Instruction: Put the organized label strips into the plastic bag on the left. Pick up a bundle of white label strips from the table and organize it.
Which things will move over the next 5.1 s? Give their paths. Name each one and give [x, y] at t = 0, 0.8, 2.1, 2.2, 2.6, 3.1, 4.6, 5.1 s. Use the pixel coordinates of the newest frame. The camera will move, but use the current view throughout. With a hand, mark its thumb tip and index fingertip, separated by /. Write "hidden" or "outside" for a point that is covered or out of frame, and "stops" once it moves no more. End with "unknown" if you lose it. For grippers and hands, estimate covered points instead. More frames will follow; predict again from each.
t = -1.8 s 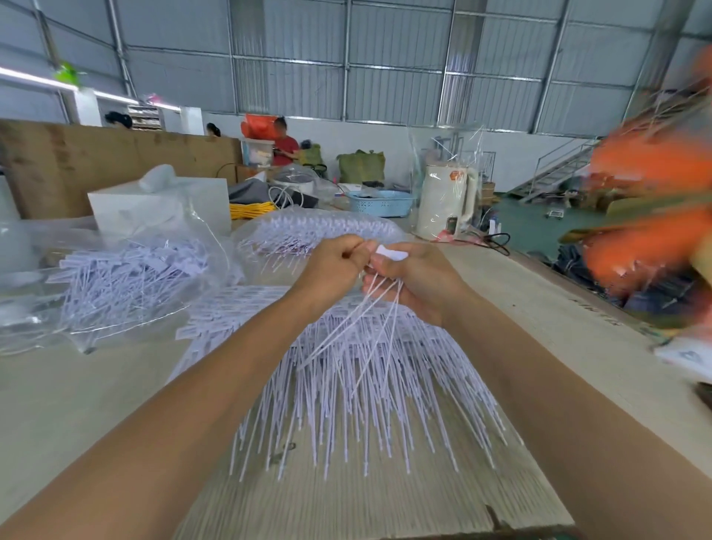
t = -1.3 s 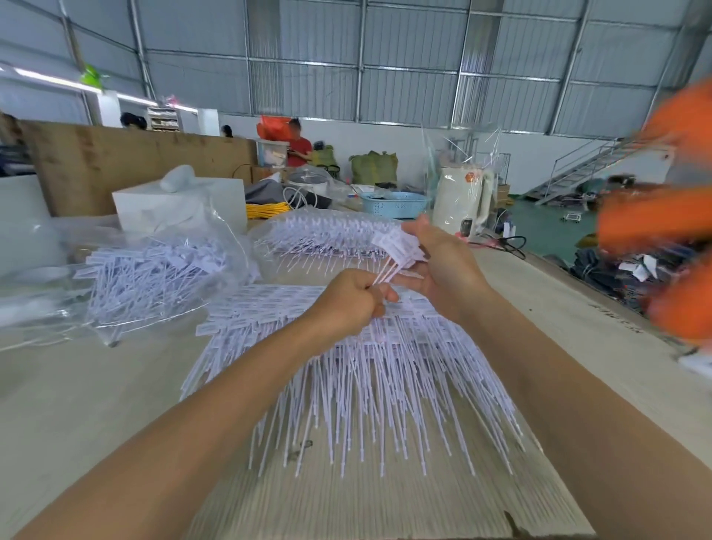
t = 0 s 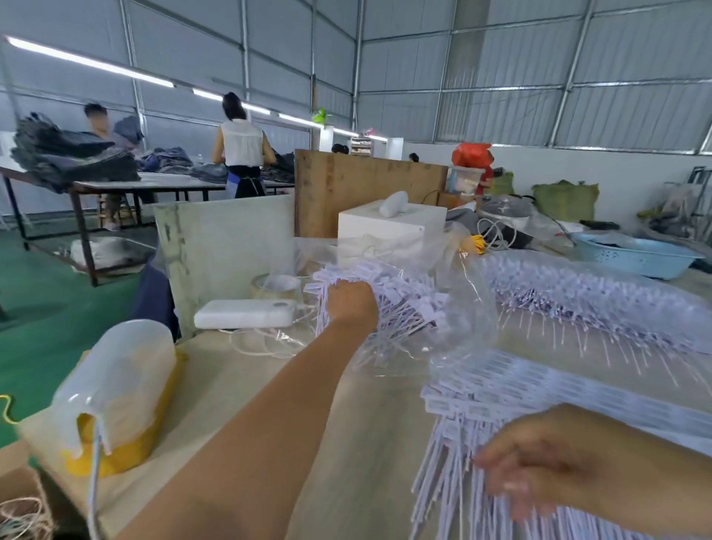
left hand: [360, 303]/[358, 299] outside outside outside outside outside outside outside
right hand: [495, 479]/[471, 466] outside outside outside outside outside outside outside

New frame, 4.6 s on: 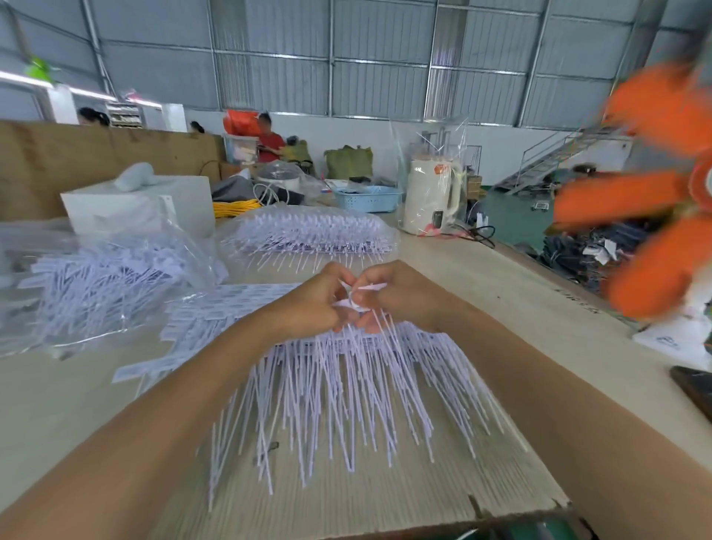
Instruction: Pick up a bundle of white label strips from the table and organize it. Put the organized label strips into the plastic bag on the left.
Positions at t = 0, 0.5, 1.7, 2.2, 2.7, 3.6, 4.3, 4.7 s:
bundle of white label strips: [362, 305] [353, 308] [360, 295] [367, 295] [478, 232] [368, 244] [49, 283] [63, 264]
left hand: [355, 313]/[355, 288] [343, 291]/[338, 317] [338, 295]/[335, 311] [353, 280]/[343, 308] [304, 275]/[295, 293] [348, 262]/[365, 278] outside [62, 284]/[65, 283]
right hand: [352, 296]/[352, 300] [353, 305]/[353, 308] [359, 282]/[359, 279] [363, 292]/[361, 292] [458, 227]/[462, 223] [361, 218]/[359, 220] [59, 265]/[56, 262] [103, 308]/[88, 298]

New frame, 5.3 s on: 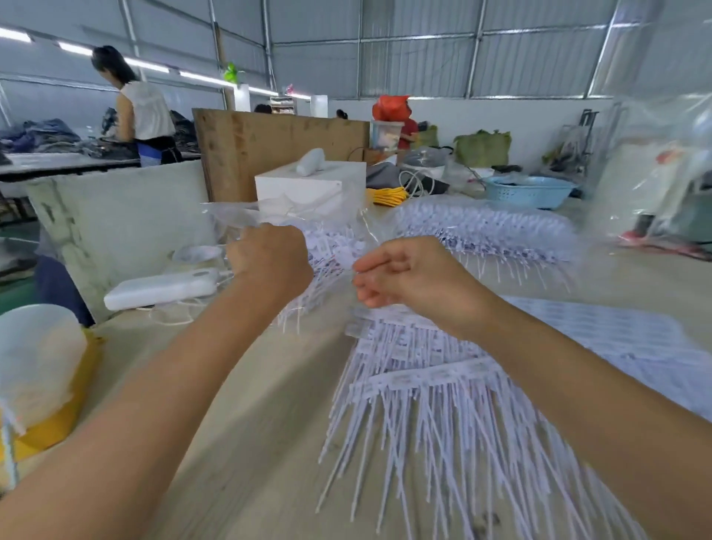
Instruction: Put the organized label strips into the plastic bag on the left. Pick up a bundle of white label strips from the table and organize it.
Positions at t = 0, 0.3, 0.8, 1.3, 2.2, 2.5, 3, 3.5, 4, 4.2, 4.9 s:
bundle of white label strips: [434, 392] [434, 392] [568, 366] [623, 375] [628, 368] [619, 361] [613, 362] [573, 350] [630, 348] [624, 345] [615, 349]
left hand: [286, 255]/[278, 247] [495, 337]/[480, 354] [574, 355]/[551, 360] [619, 348]/[604, 382] [582, 354]/[609, 353] [606, 349]/[589, 363] [605, 332]/[599, 359] [586, 324]/[585, 345] [605, 343]/[608, 311] [605, 345]/[587, 346] [594, 328]/[593, 349]
right hand: [363, 283]/[358, 272] [604, 349]/[591, 348] [624, 360]/[607, 337] [625, 357]/[636, 369] [641, 354]/[653, 354] [629, 340]/[625, 324] [613, 348]/[603, 349] [676, 336]/[677, 344] [622, 330]/[627, 331] [629, 325]/[633, 320] [619, 330]/[628, 334]

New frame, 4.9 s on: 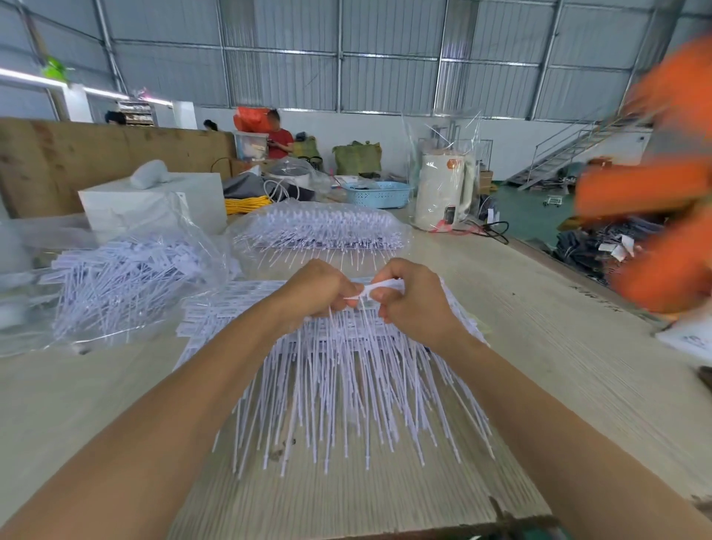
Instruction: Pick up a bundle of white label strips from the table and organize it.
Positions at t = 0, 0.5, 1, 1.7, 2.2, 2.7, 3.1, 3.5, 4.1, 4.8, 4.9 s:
bundle of white label strips: [370, 301] [361, 302] [379, 307] [375, 308] [434, 285] [381, 306] [377, 301] [368, 298] [404, 270] [368, 287] [369, 286]
left hand: [360, 289]/[356, 303] [341, 303]/[358, 305] [366, 306]/[354, 290] [368, 294]/[354, 317] [360, 285]/[355, 301] [362, 306]/[365, 307] [348, 288]/[346, 292] [351, 274]/[348, 285] [344, 279]/[340, 280] [356, 254]/[356, 264] [355, 255]/[356, 267]
right hand: [377, 288]/[376, 288] [404, 273]/[399, 271] [377, 291]/[376, 294] [379, 302]/[377, 298] [427, 269]/[428, 268] [371, 291]/[371, 291] [369, 288]/[371, 284] [362, 290]/[365, 282] [395, 272]/[393, 263] [358, 261]/[354, 257] [356, 261]/[355, 255]

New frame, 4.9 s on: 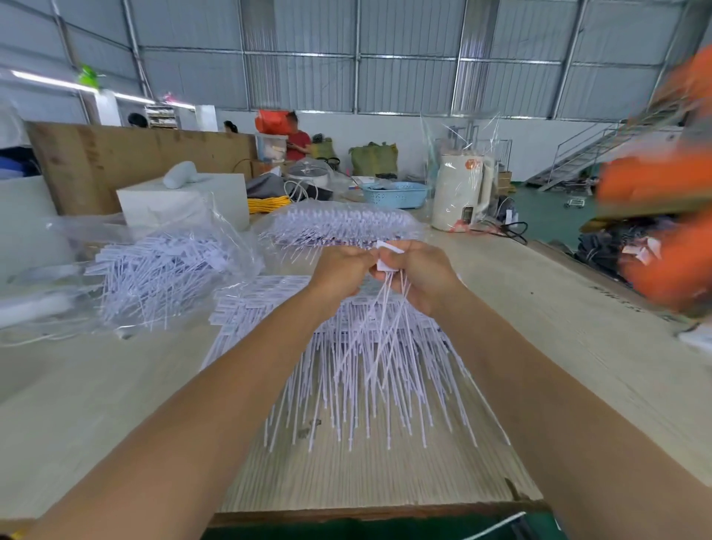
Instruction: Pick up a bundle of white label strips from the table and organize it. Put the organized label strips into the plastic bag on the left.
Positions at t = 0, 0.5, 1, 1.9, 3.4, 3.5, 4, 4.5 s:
bundle of white label strips: [389, 281] [374, 273] [209, 258] [138, 264] hidden hidden hidden hidden
bundle of white label strips: hidden hidden hidden hidden [412, 284] [417, 290] [444, 293] [441, 288]
left hand: [377, 251]/[377, 262] [376, 283]/[380, 292] [217, 277]/[217, 292] [147, 279]/[141, 271] [380, 286]/[377, 277] [380, 297]/[389, 283] [445, 283]/[432, 299] [437, 276]/[432, 289]
right hand: [378, 256]/[377, 251] [374, 236]/[374, 235] [210, 236]/[204, 236] [181, 290]/[173, 283] [465, 282]/[460, 273] [464, 295]/[452, 282] [454, 286]/[450, 288] [457, 277]/[454, 283]

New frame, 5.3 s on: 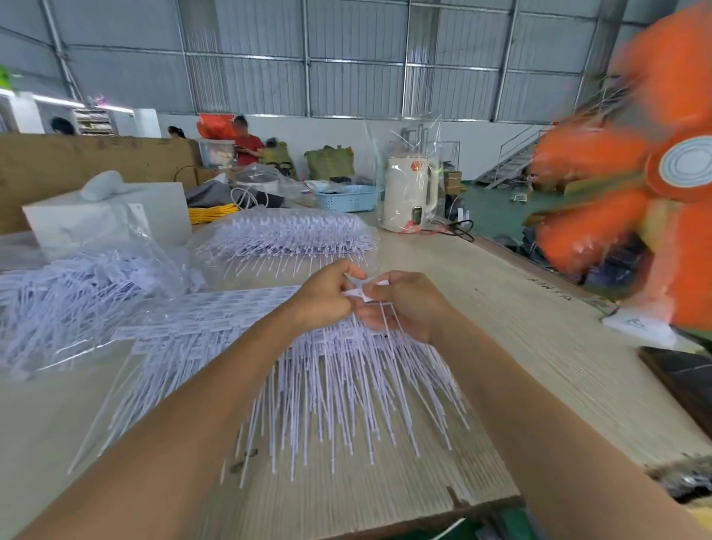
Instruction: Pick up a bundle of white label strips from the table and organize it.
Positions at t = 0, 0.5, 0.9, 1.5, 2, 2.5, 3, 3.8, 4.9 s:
bundle of white label strips: [367, 301] [362, 296] [364, 297] [342, 296] [343, 305] [335, 304] [368, 294] [324, 299] [350, 293]
left hand: [364, 300]/[367, 278] [354, 279]/[347, 301] [356, 278]/[338, 300] [335, 282]/[338, 300] [332, 307]/[339, 298] [324, 295]/[315, 317] [310, 291]/[305, 304] [312, 303]/[307, 303] [296, 318]/[318, 319]
right hand: [361, 291]/[363, 290] [362, 280]/[357, 286] [368, 284]/[366, 290] [413, 269]/[412, 268] [339, 294]/[344, 295] [334, 291]/[332, 298] [369, 284]/[366, 287] [317, 288]/[319, 286] [358, 262]/[357, 259]

